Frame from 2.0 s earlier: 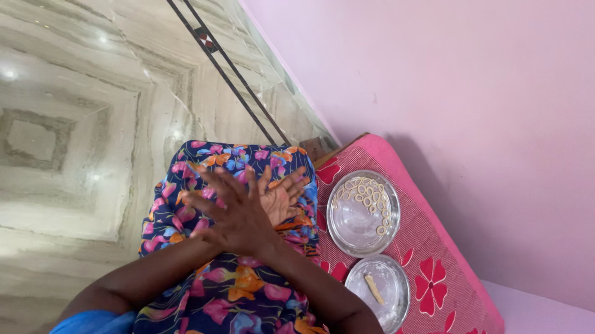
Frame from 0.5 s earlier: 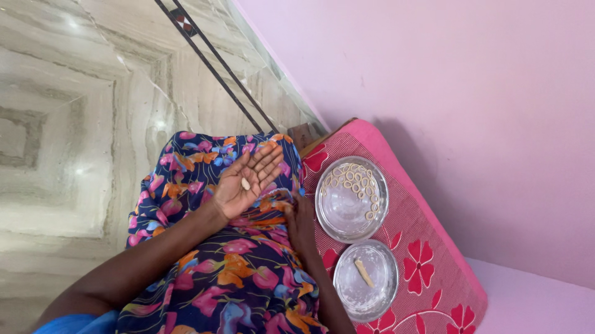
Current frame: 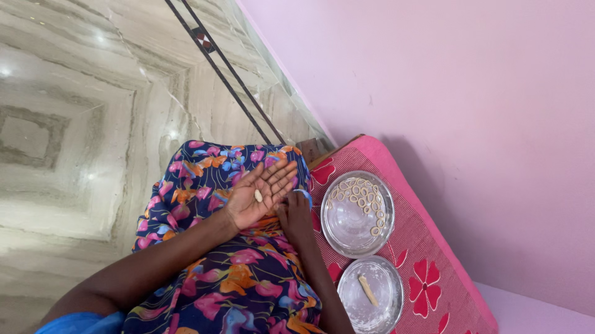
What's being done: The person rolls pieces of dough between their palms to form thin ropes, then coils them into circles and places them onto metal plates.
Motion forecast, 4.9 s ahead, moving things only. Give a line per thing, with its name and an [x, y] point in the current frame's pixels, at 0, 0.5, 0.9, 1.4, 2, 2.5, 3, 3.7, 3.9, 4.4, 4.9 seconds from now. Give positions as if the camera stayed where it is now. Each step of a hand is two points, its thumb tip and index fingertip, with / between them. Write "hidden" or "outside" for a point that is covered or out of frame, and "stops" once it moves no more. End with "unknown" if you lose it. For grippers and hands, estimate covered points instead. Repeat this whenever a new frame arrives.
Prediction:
small piece of dough: [258, 196] hidden hidden hidden [252, 206] [277, 197] [294, 197] [292, 197] [291, 198] [290, 198] [297, 204]
left hand: [261, 163]/[286, 162] [254, 157]/[289, 156] [234, 159]/[270, 151] [235, 162]/[273, 158] [246, 156]/[286, 164] [262, 164]/[288, 164] [286, 197]/[291, 191] [287, 199]/[290, 191] [285, 200]/[290, 192] [285, 200]/[288, 193] [289, 196]/[285, 201]
right hand: [279, 207]/[286, 194] [260, 179]/[261, 147] [192, 201]/[188, 163] [228, 177]/[234, 145] [266, 189]/[265, 181] [276, 202]/[277, 196] [291, 201]/[299, 193] [293, 206]/[301, 194] [293, 206]/[299, 197] [288, 207]/[298, 195] [295, 205]/[296, 201]

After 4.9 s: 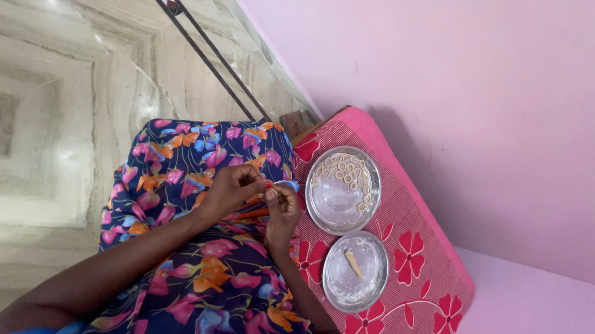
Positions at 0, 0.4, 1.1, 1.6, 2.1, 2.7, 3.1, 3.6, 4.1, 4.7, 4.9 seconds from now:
small piece of dough: [273, 190] [273, 187] [275, 189] [271, 195] [254, 196] [236, 192] hidden hidden hidden [231, 178] [226, 172]
left hand: [264, 182]/[260, 187] [264, 186]/[265, 178] [266, 184]/[264, 187] [245, 162]/[262, 170] [237, 154]/[262, 162] [242, 154]/[275, 166] [209, 146]/[253, 136] [197, 155]/[229, 130] [208, 146]/[248, 134] [210, 135]/[261, 138] [201, 137]/[255, 132]
right hand: [271, 192]/[271, 187] [270, 193]/[274, 186] [268, 192]/[275, 180] [277, 195]/[271, 193] [255, 199]/[254, 195] [239, 196]/[246, 184] [172, 168]/[182, 121] [179, 178]/[188, 133] [219, 152]/[227, 118] [253, 166]/[254, 163] [223, 175]/[230, 164]

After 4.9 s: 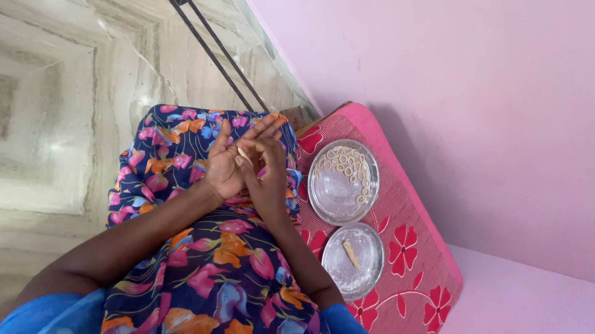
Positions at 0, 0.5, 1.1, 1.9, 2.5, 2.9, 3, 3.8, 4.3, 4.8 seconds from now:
small piece of dough: [244, 155] [230, 169] hidden hidden hidden hidden hidden hidden hidden [244, 182]
left hand: [223, 119]/[274, 119] [210, 113]/[265, 109] [217, 123]/[260, 114] [217, 154]/[228, 112] [227, 129]/[266, 129] [237, 132]/[276, 145] [243, 144]/[275, 142] [243, 142]/[277, 144] [239, 146]/[271, 149] [246, 141]/[276, 140]
right hand: [242, 157]/[250, 147] [234, 175]/[236, 157] [248, 124]/[260, 90] [225, 150]/[241, 111] [188, 171]/[188, 132] [260, 150]/[271, 118] [234, 173]/[241, 133] [230, 173]/[238, 132] [256, 158]/[270, 117] [255, 166]/[261, 142]

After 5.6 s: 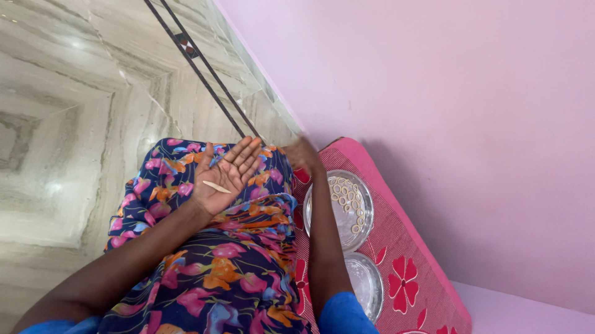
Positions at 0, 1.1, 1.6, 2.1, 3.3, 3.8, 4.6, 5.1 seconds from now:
small piece of dough: [217, 187] [212, 187] hidden hidden [229, 184] [213, 187] [221, 189] [234, 189]
left hand: [204, 139]/[248, 135] [205, 143]/[252, 140] [220, 147]/[263, 140] [209, 151]/[250, 148] [204, 148]/[249, 146] [216, 150]/[260, 150] [220, 152]/[263, 154] [221, 152]/[263, 154]
right hand: [300, 135]/[310, 136] [218, 195]/[221, 187] [167, 166]/[166, 134] [200, 159]/[205, 118] [226, 186]/[231, 174] [219, 195]/[220, 185] [223, 194]/[225, 182] [231, 192]/[240, 185]

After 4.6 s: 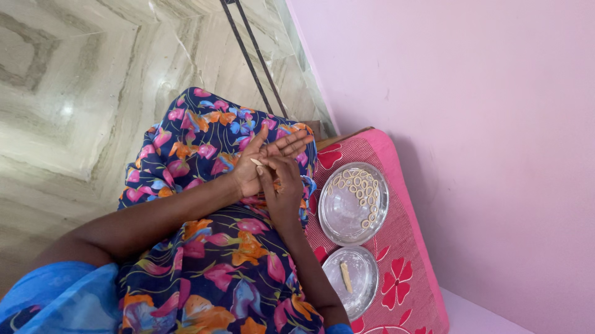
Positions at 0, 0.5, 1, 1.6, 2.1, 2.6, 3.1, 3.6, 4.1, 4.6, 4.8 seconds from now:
small piece of dough: [258, 163] [272, 167] [297, 158] [297, 157] [294, 155] [287, 147] [291, 151] [293, 155] [295, 157] [269, 168] [271, 171]
left hand: [262, 123]/[304, 134] [263, 124]/[305, 135] [286, 147]/[301, 148] [290, 154]/[289, 156] [287, 153]/[289, 154] [283, 146]/[283, 149] [275, 142]/[277, 141] [284, 152]/[287, 139] [286, 154]/[286, 141] [267, 129]/[298, 137] [264, 128]/[304, 140]
right hand: [260, 169]/[265, 158] [268, 169]/[278, 164] [293, 160]/[296, 152] [294, 159]/[300, 152] [295, 159]/[300, 152] [294, 157]/[296, 153] [299, 159]/[302, 155] [293, 159]/[301, 153] [296, 161]/[303, 155] [272, 175]/[280, 163] [288, 167]/[291, 155]

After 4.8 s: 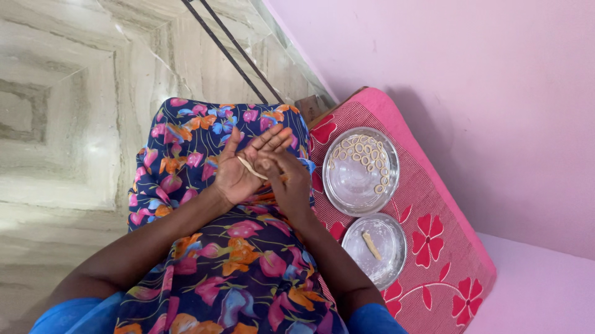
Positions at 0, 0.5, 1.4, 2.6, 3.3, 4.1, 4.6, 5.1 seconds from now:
left hand: [233, 127]/[278, 129] [220, 128]/[255, 115] [223, 140]/[256, 123] [240, 136]/[281, 138] [263, 145]/[291, 143] [268, 155]/[301, 161] [257, 158]/[289, 171] [262, 163]/[295, 173]
right hand: [264, 162]/[264, 149] [209, 139]/[208, 91] [208, 160]/[203, 115] [215, 169]/[213, 132] [229, 165]/[226, 131] [234, 178]/[236, 149] [246, 157]/[251, 132] [227, 175]/[227, 144]

